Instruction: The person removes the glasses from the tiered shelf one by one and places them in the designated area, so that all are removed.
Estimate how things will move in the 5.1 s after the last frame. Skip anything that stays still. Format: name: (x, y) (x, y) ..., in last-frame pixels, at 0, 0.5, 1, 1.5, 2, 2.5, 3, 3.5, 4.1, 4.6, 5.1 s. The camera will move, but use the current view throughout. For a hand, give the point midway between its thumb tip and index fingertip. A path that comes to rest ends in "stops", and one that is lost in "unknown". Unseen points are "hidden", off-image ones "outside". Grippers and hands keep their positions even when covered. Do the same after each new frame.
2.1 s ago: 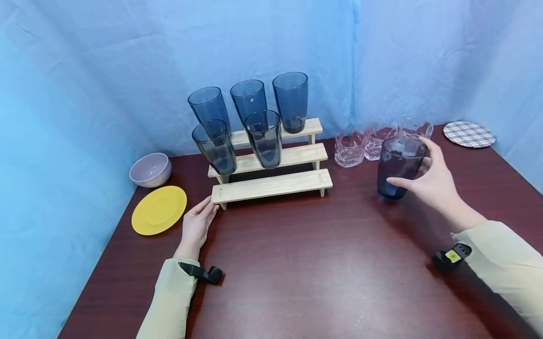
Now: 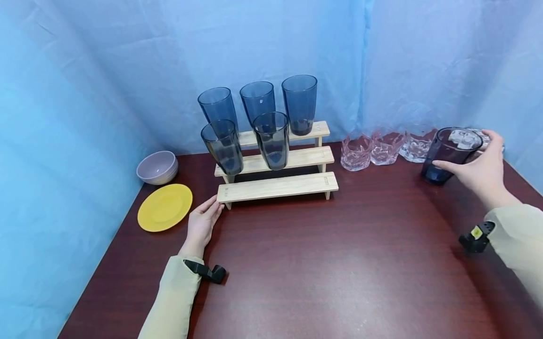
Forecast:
tall smoky gray glass: (272, 140) (272, 140) (272, 140) (272, 140) (272, 140) (272, 140) (272, 140) (272, 141) (278, 147) (303, 147) (331, 159)
right hand: (460, 142) (460, 132) (396, 142) (344, 139) (312, 134) (286, 130) (281, 133) (280, 134) (286, 140) (312, 142) (340, 154)

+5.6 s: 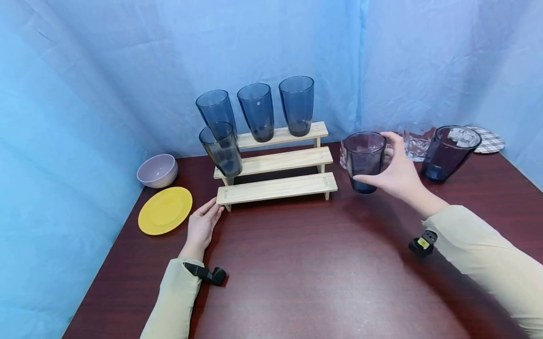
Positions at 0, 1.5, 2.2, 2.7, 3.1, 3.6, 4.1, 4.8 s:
tall smoky gray glass: (365, 162) (404, 162) (404, 160) (406, 158) stops
right hand: (372, 154) (412, 153) (415, 151) (418, 150) (422, 150) (421, 159) (371, 159) (286, 137)

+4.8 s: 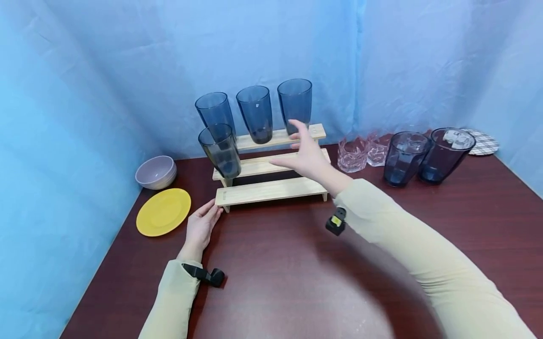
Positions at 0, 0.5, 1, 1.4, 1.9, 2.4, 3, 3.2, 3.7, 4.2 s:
tall smoky gray glass: (221, 152) (221, 152) (221, 152) (220, 151) (226, 156) (237, 157) (276, 154) (289, 154) (328, 158) (352, 161)
right hand: (284, 139) (239, 138) (227, 142) (227, 144) (233, 148) (245, 152) (285, 149) (298, 151) (337, 152) (359, 154)

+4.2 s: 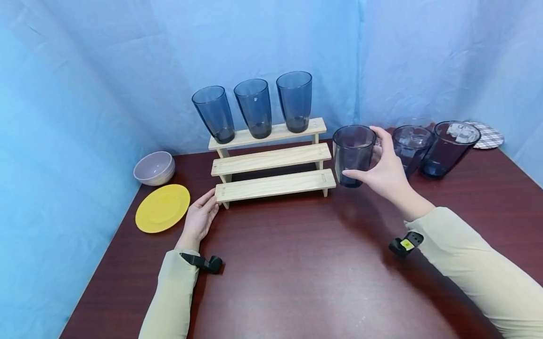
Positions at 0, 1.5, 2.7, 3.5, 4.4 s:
tall smoky gray glass: (353, 156) (363, 161) (368, 159) (369, 150) (369, 150)
right hand: (360, 149) (371, 155) (382, 155) (348, 164) (319, 107)

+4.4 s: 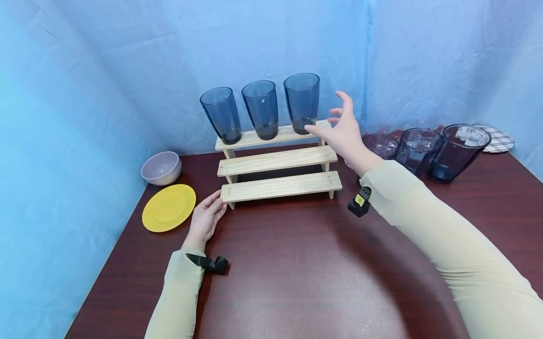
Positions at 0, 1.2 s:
right hand: (326, 108) (311, 98)

